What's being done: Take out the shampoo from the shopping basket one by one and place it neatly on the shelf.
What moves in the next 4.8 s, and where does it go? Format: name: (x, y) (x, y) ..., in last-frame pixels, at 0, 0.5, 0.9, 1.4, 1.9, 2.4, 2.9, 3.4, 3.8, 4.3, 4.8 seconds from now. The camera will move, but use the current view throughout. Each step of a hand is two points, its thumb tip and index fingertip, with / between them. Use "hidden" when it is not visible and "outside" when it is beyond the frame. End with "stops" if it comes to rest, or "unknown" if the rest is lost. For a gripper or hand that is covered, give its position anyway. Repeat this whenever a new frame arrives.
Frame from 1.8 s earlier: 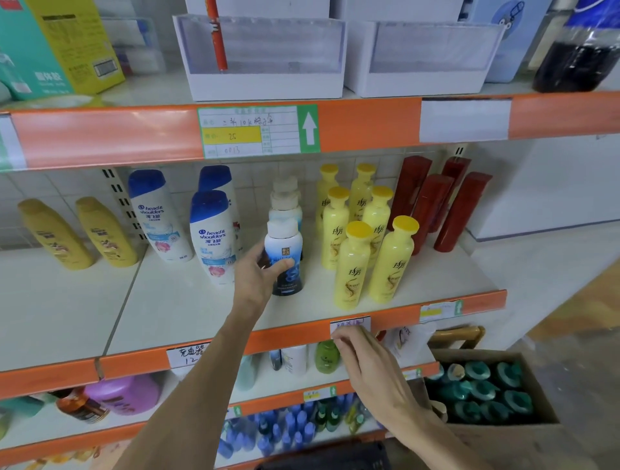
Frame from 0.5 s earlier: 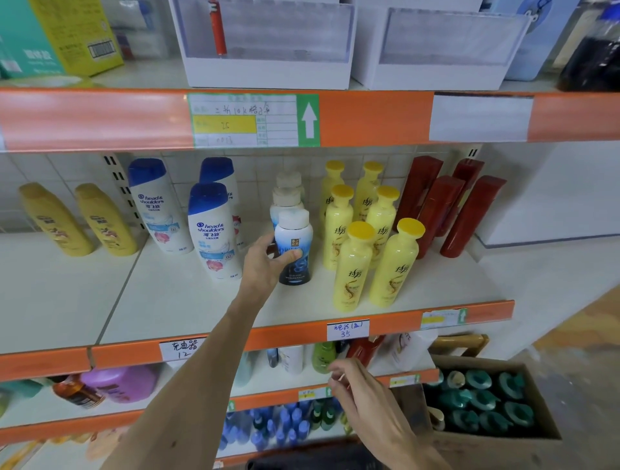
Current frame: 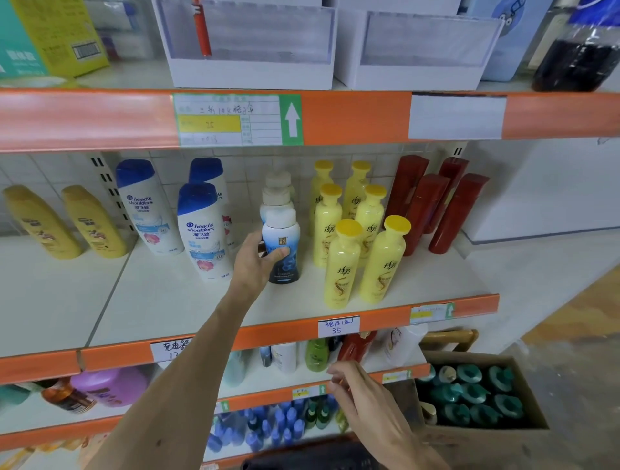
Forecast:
blue and black shampoo bottle with white cap: (281, 246) (279, 233) stops
left hand: (286, 248)/(275, 235) (288, 260)/(256, 236) (284, 350)/(292, 340) outside/(327, 410) outside outside outside outside outside outside outside
right hand: (328, 385)/(328, 369) (322, 387)/(323, 373) (326, 409)/(328, 392) (380, 465)/(383, 434) outside outside outside outside outside outside outside

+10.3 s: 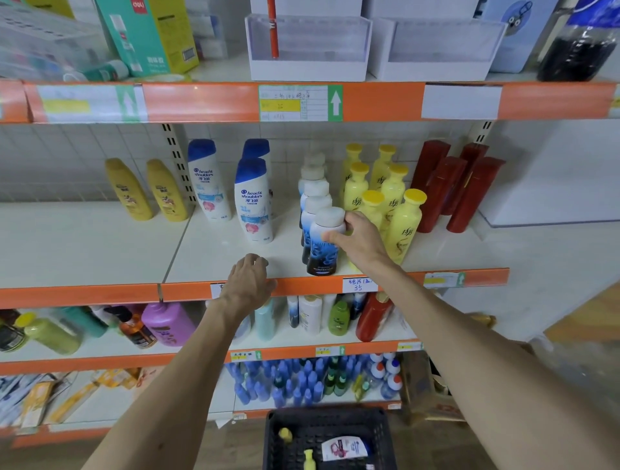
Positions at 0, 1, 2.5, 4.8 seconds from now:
left hand: (274, 278)/(264, 260) (270, 280)/(265, 258) (270, 283)/(268, 256) outside
right hand: (322, 233)/(333, 227) (315, 236)/(323, 226) (333, 248)/(342, 235) outside

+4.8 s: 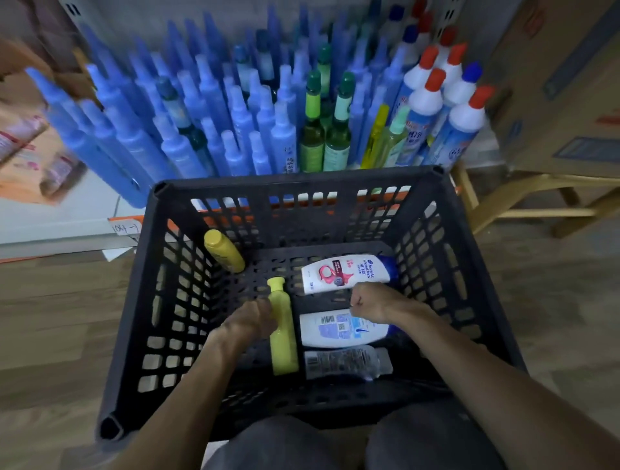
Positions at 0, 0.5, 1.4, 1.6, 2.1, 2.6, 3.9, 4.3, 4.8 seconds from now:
Head & Shoulders bottle with light blue label: (344, 329) (344, 329) (346, 328) (345, 319) (310, 279) (299, 272) (242, 235) hidden hidden
Head & Shoulders bottle with red label: (347, 272) (347, 272) (347, 272) (347, 272) (347, 272) (349, 268) (372, 226) hidden hidden
left hand: (269, 320)/(266, 309) (279, 302)/(276, 284) (318, 332)/(324, 284) (324, 334)/(332, 289) (315, 301)/(309, 288) (313, 290)/(306, 280) (264, 257)/(255, 240) unknown
right hand: (357, 307)/(362, 313) (370, 319)/(360, 292) (335, 337)/(350, 326) (326, 308)/(336, 315) (335, 271)/(335, 285) (369, 281)/(371, 258) (373, 207)/(387, 178) unknown

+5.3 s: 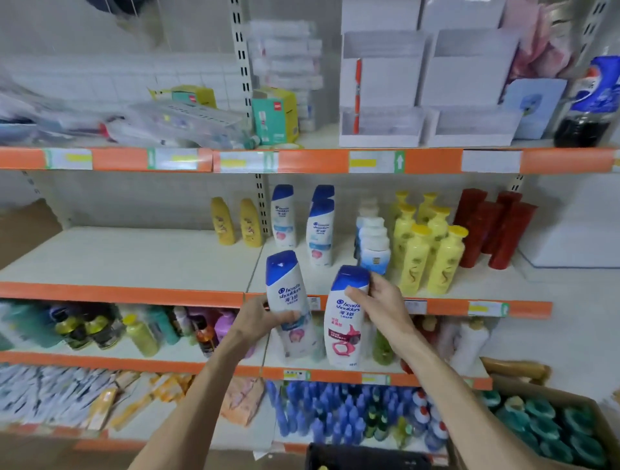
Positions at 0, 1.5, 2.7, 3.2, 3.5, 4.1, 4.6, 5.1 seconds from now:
Head & Shoulders bottle with light blue label: (290, 303) (276, 234) stops
Head & Shoulders bottle with red label: (346, 315) (299, 245) (319, 248) stops
left hand: (299, 316)/(293, 307) (277, 244)/(274, 231) (278, 240)/(277, 228) (279, 240)/(276, 229) (279, 240)/(277, 230) (277, 248)/(267, 232) (298, 327)/(286, 294) (359, 461)/(342, 414)
right hand: (348, 292)/(350, 279) (303, 241)/(306, 225) (313, 249)/(321, 232) (313, 250)/(322, 235) (313, 251)/(321, 234) (314, 250)/(325, 238) (341, 316)/(353, 300) (432, 461)/(440, 435)

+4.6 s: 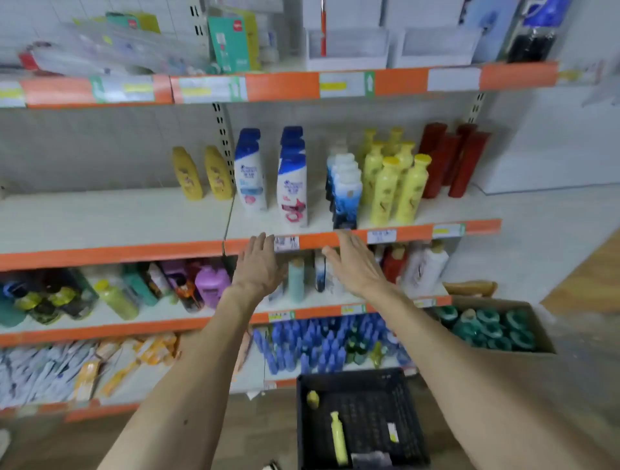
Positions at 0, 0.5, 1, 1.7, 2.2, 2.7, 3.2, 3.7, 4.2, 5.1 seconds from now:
golden yellow shampoo bottle: (313, 398) (313, 398) (313, 398) (313, 398) (319, 405) (326, 413) (354, 388) (377, 308) (378, 299) (383, 284)
blue and black shampoo bottle with white cap: hidden hidden hidden (374, 469) (372, 467) (373, 452) (392, 385) (433, 294) (432, 267) (441, 267)
left hand: (286, 264)/(269, 236) (354, 366)/(335, 333) (364, 406)/(357, 396) (344, 437)/(338, 432) unknown
right hand: (327, 246)/(336, 232) (414, 355)/(419, 336) (400, 399)/(401, 390) (377, 455)/(378, 449) (376, 459)/(376, 458) (379, 456)/(380, 448) (393, 385)/(399, 369) (428, 287)/(437, 277) (420, 259)/(430, 251) (434, 257)/(440, 247)

